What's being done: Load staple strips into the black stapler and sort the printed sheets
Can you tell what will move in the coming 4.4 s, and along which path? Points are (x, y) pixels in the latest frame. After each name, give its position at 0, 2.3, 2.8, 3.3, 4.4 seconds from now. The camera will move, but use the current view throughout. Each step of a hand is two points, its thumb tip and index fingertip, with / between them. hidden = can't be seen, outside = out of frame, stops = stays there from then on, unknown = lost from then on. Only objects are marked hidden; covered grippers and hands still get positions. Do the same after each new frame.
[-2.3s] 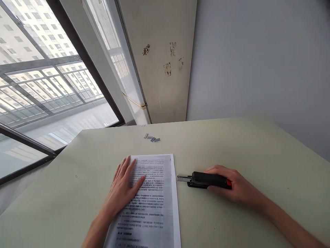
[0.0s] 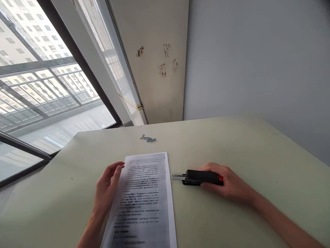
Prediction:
black stapler: (203, 178) (203, 178) (203, 178) (203, 178) (214, 177)
stack of densely printed sheets: (143, 200) (175, 196) stops
sparsely printed white sheets: hidden hidden (136, 200) (145, 190) (145, 190)
right hand: (202, 184)/(198, 178) (203, 184)/(200, 179) (203, 183)/(199, 178) (202, 183)/(199, 178) (214, 181)/(210, 177)

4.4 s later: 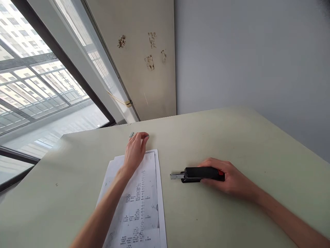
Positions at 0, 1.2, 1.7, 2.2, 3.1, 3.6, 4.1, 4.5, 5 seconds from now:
silver staple strip: hidden (165, 171) (174, 175) (175, 176) (177, 176) (180, 175) (180, 176) (183, 175) hidden
left hand: (148, 138)/(149, 138) (165, 173)/(170, 170) (171, 177)/(174, 170) (174, 178)/(177, 171) (171, 177)/(172, 176) (178, 177)/(179, 175) (177, 176)/(179, 175) (183, 176)/(184, 177) (186, 176)/(187, 179)

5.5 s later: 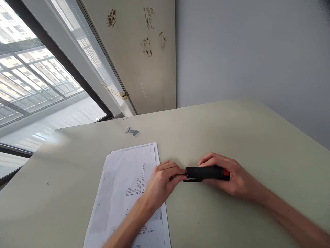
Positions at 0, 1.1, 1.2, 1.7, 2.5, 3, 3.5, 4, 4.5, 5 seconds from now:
black stapler: (207, 174) (205, 174) (205, 174) (205, 176) (197, 180) (197, 178) stops
stack of densely printed sheets: (166, 220) (155, 200) (151, 193) (138, 170) (138, 170) (138, 170) (138, 170) (134, 197) (82, 211) (82, 211)
sparsely printed white sheets: (127, 196) (119, 202) (116, 203) (113, 202) (113, 202) (113, 202) (115, 200) (112, 200) (106, 202) (108, 205)
left hand: (186, 175)/(188, 180) (161, 187)/(152, 162) (157, 191)/(149, 165) (178, 201)/(179, 174) (162, 200)/(165, 176) (125, 209)/(120, 185) (99, 210)/(86, 190) (97, 193)/(78, 189) (93, 191)/(75, 194) (84, 198)/(83, 201)
right hand: (204, 180)/(203, 175) (203, 181)/(202, 175) (203, 182)/(202, 175) (206, 180)/(200, 172) (194, 190)/(188, 177) (195, 184)/(189, 178) (195, 181)/(189, 175) (197, 180)/(190, 174) stops

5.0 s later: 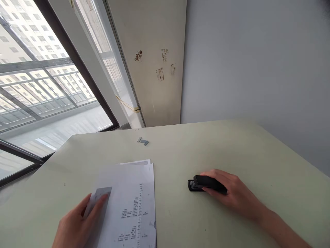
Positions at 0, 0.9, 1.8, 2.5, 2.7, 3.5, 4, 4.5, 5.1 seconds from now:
black stapler: (208, 184) (211, 177) (205, 176) (207, 178) (208, 178) (209, 177) (219, 175) (223, 176) (209, 176)
sparsely printed white sheets: (123, 206) (166, 210) (169, 211) (169, 211) (168, 211) (169, 212) (168, 213) (168, 215) (163, 209)
left hand: (107, 195)/(101, 200) (150, 196)/(152, 199) (150, 199)/(154, 200) (150, 199)/(154, 201) (150, 199)/(154, 201) (151, 202)/(154, 205) (151, 200)/(152, 212) (150, 200)/(152, 211) (148, 197)/(149, 207)
right hand: (206, 187)/(201, 181) (208, 181)/(204, 174) (197, 153)/(192, 156) (184, 153)/(184, 161) (184, 153)/(184, 160) (184, 154)/(185, 160) (183, 157)/(184, 158) (182, 159)/(183, 154) (205, 164)/(196, 162)

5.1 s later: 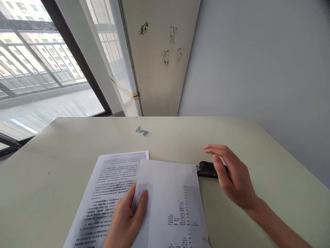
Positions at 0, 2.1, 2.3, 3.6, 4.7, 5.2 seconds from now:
black stapler: (210, 169) (210, 169) (210, 169) (204, 175) (199, 180) (200, 179)
sparsely printed white sheets: (169, 204) hidden (295, 194) stops
left hand: (150, 190)/(149, 200) (153, 201)/(156, 199) (153, 200)/(156, 199) (178, 194)/(177, 186) (186, 185)/(182, 180) (185, 185)/(182, 180)

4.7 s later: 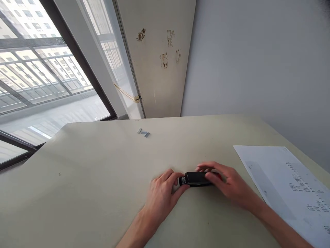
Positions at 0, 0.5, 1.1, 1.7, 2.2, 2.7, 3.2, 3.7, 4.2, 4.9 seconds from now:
black stapler: (200, 179) (201, 178) (201, 178) (202, 179) (207, 178) (201, 183) (219, 162) (212, 167) (202, 168) (202, 169)
silver staple strip: hidden hidden (178, 180) (177, 182) (177, 186) (178, 190) (179, 195) (164, 175) (164, 176) (176, 188)
left hand: (187, 184)/(183, 179) (186, 185)/(183, 179) (187, 185)/(183, 178) (181, 183)/(181, 182) (195, 190)/(196, 197) (191, 187)/(200, 210) (180, 185)/(187, 181) (162, 171)/(167, 163) (161, 166)/(170, 164) (166, 176)/(183, 175)
right hand: (204, 174)/(198, 171) (218, 170)/(208, 175) (218, 170)/(208, 174) (207, 181)/(204, 176) (209, 162)/(210, 170) (193, 162)/(200, 168) (222, 150)/(218, 152) (218, 168)/(215, 164) (210, 174)/(209, 162) (183, 188)/(181, 188)

